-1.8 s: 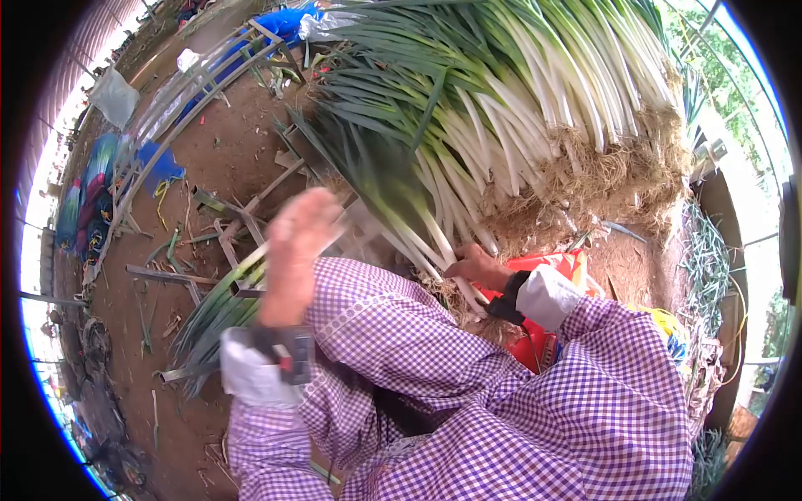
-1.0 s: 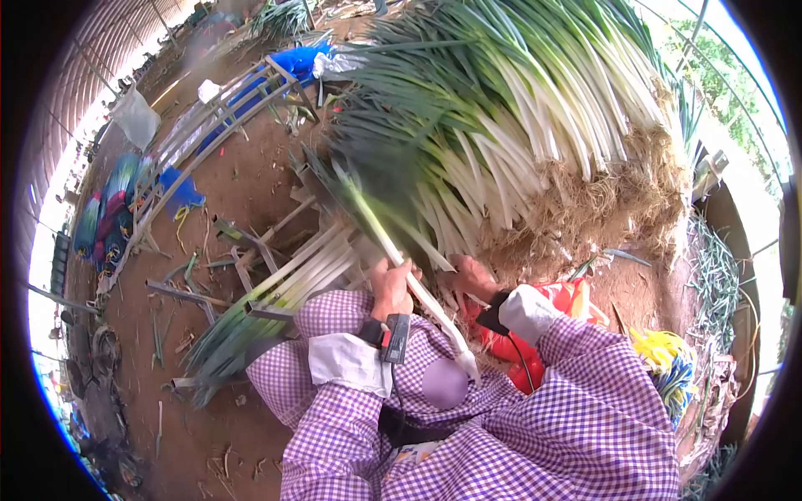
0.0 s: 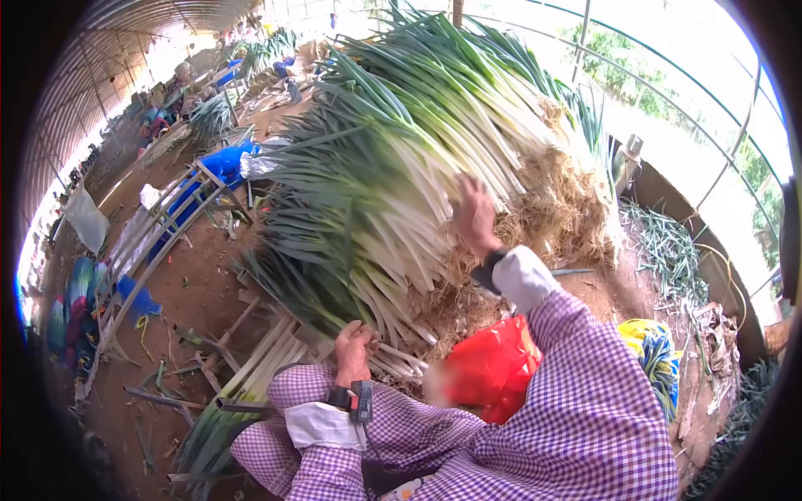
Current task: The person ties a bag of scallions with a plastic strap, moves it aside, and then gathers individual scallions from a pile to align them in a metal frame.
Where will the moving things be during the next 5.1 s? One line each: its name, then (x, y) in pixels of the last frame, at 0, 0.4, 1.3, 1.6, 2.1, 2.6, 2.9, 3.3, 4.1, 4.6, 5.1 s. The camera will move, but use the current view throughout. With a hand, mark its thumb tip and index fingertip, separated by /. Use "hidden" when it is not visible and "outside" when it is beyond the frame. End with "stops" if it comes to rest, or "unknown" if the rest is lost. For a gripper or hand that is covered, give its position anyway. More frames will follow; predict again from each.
small bunch of scallions: hidden (435, 156) (428, 163) (384, 181) (328, 283) (332, 302) (334, 302) (337, 302) (363, 322) (372, 326) (370, 323)
left hand: (369, 329)/(360, 322) (372, 327)/(367, 321) (377, 325)/(372, 318) (378, 317)/(383, 316) (356, 311)/(362, 314) (356, 315)/(361, 323) (360, 315)/(364, 322) (362, 314)/(368, 321) (381, 330)/(387, 329) (376, 326)/(384, 324) (383, 330)/(381, 330)
right hand: (455, 198)/(456, 180) (469, 198)/(466, 190) (458, 198)/(466, 181) (418, 239)/(426, 238) (418, 339)/(412, 325) (474, 194)/(487, 181) (480, 195)/(483, 187) (471, 203)/(478, 204) (413, 371)/(410, 371) (421, 371)/(419, 367) (411, 374)/(414, 367)

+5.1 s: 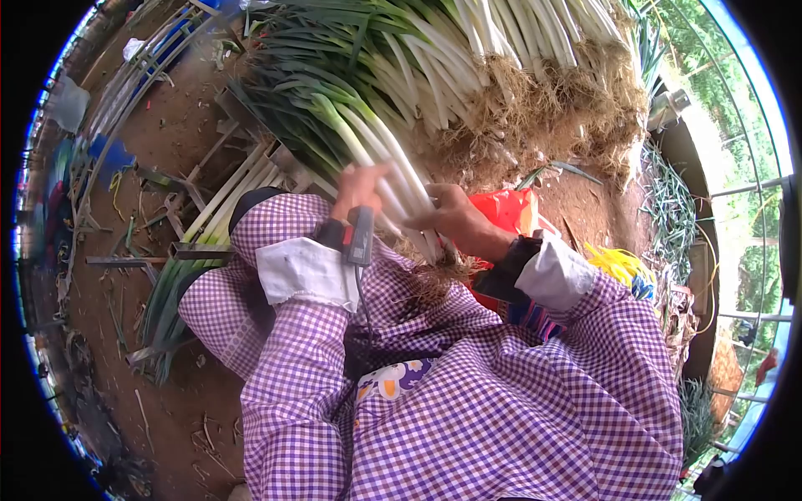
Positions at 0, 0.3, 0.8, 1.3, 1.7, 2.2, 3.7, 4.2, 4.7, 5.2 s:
small bunch of scallions: (368, 148) (366, 150) (365, 149) (333, 140) (346, 146) (364, 154) (364, 146) (368, 152) (345, 105) (81, 187)
left hand: (379, 162)/(376, 162) (371, 162)/(378, 163) (386, 157)/(390, 154) (343, 138)/(346, 131) (367, 156)/(369, 150) (377, 153)/(386, 152) (391, 157)/(400, 154) (379, 133)/(392, 134) (353, 83)/(353, 74) (61, 184)/(66, 167)
right hand: (410, 219)/(413, 212) (428, 227)/(418, 214) (406, 221)/(397, 234) (424, 249)/(427, 245) (422, 190)/(410, 204) (413, 218)/(409, 216) (400, 217)/(394, 225) (444, 277)/(436, 276) (471, 270)/(462, 258) (205, 148)/(210, 141)

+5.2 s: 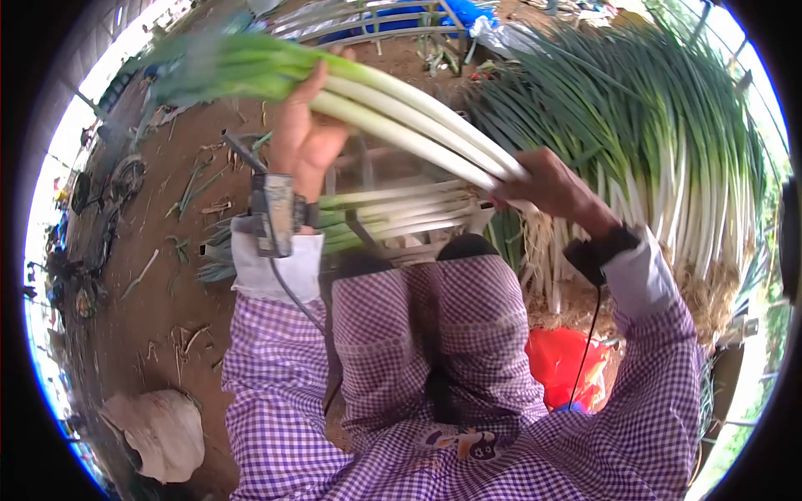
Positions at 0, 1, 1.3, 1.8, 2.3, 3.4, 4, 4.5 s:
small bunch of scallions: (345, 93) (343, 178) (340, 176) (343, 178) (343, 184) (345, 187) (345, 195) (354, 197)
left hand: (322, 63)/(329, 52) (339, 173)/(347, 179) (341, 180)/(337, 168) (334, 186)/(330, 174) (336, 196)/(330, 185) stops
right hand: (499, 192)/(496, 185) (427, 180)/(427, 176) (427, 180)/(428, 176) (429, 182)/(428, 177) (414, 170)/(412, 163) (395, 173)/(398, 173) (397, 178)/(400, 177) (401, 186)/(403, 173)

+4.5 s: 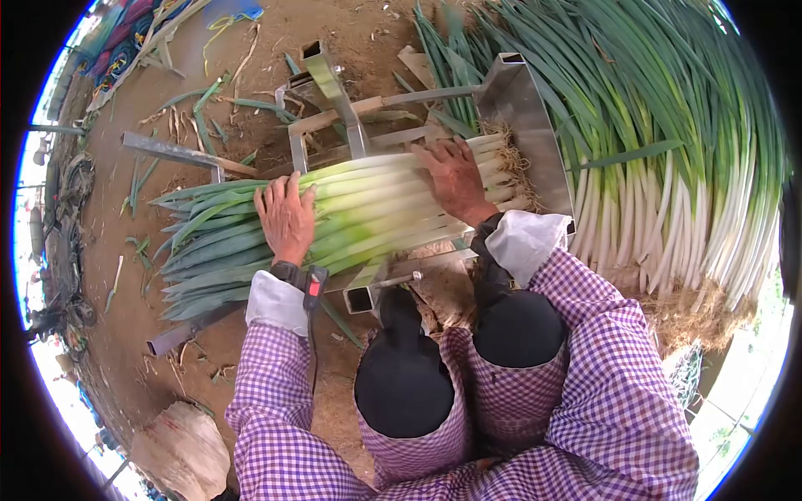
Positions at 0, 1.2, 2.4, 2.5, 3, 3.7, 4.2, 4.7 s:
small bunch of scallions: (341, 188) (351, 172) stops
single thick scallion: hidden hidden (747, 170) (743, 170) (749, 180) (769, 202) (743, 210) outside
single slender scallion: hidden hidden (724, 161) (723, 157) (733, 176) hidden hidden hidden
right hand: (416, 170)/(417, 147) (486, 194)/(492, 152) (693, 225)/(701, 222) (690, 222)/(698, 218) (701, 237)/(701, 228) (734, 249)/(730, 232) (668, 391)/(686, 334) (565, 486)/(582, 306)

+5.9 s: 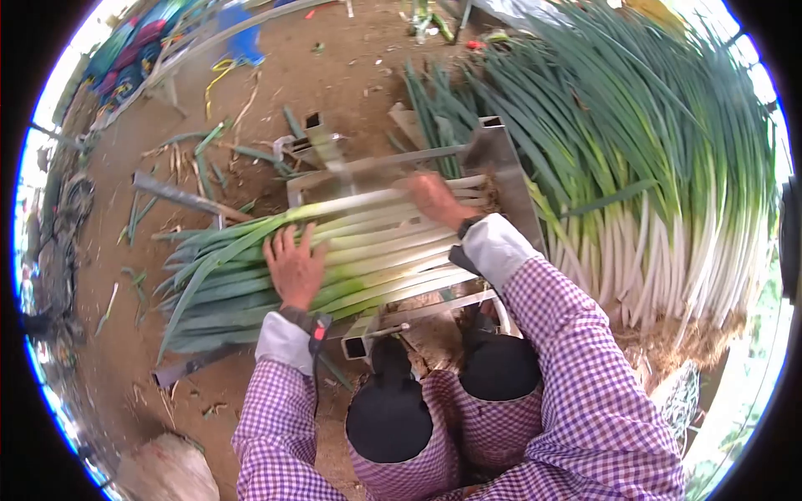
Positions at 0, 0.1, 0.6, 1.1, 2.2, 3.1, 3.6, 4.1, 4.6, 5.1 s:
single thick scallion: (328, 208) (330, 207) (324, 215) (346, 210) stops
pair of scallions: hidden hidden hidden hidden (752, 250) (742, 261) (746, 230) (755, 235) (781, 299) (246, 103)
left hand: (325, 243)/(309, 224) (325, 244)/(309, 226) (327, 242)/(311, 227) (332, 241)/(318, 208) (331, 242)/(319, 213) stops
right hand: (405, 193)/(397, 187) (401, 194)/(396, 188) (395, 204)/(395, 196) (399, 207)/(400, 204) (730, 298)/(740, 295) (717, 310)/(722, 309) (726, 263)/(744, 258) (741, 275)/(752, 265) (749, 397)/(757, 356) (519, 291)/(481, 126)

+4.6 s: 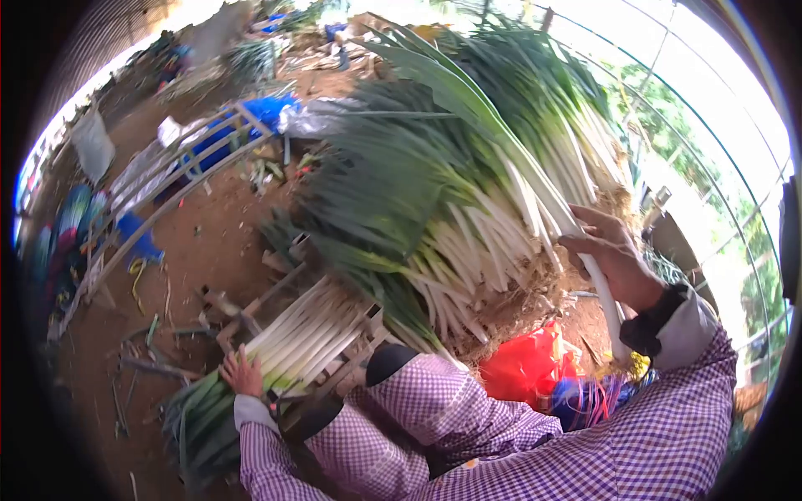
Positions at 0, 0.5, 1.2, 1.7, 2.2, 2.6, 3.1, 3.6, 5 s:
pair of scallions: (524, 163) (174, 287) (242, 328) (245, 332) (236, 337) (235, 338) (243, 338) (246, 337) (263, 330)
left hand: (257, 360)/(240, 346) (257, 357)/(239, 346) (259, 355)/(240, 343) (257, 356)/(236, 345) (235, 357)/(222, 348) (224, 349)/(217, 343) (229, 350)/(222, 340) (229, 351)/(222, 343) (235, 352)/(229, 343)
right hand: (565, 241)/(565, 211) (251, 302)/(227, 265) (271, 306)/(251, 304) (276, 312)/(260, 308) (274, 318)/(265, 311) (272, 317)/(265, 310) (271, 308)/(271, 306) (284, 301)/(287, 297) (325, 270)/(319, 256)

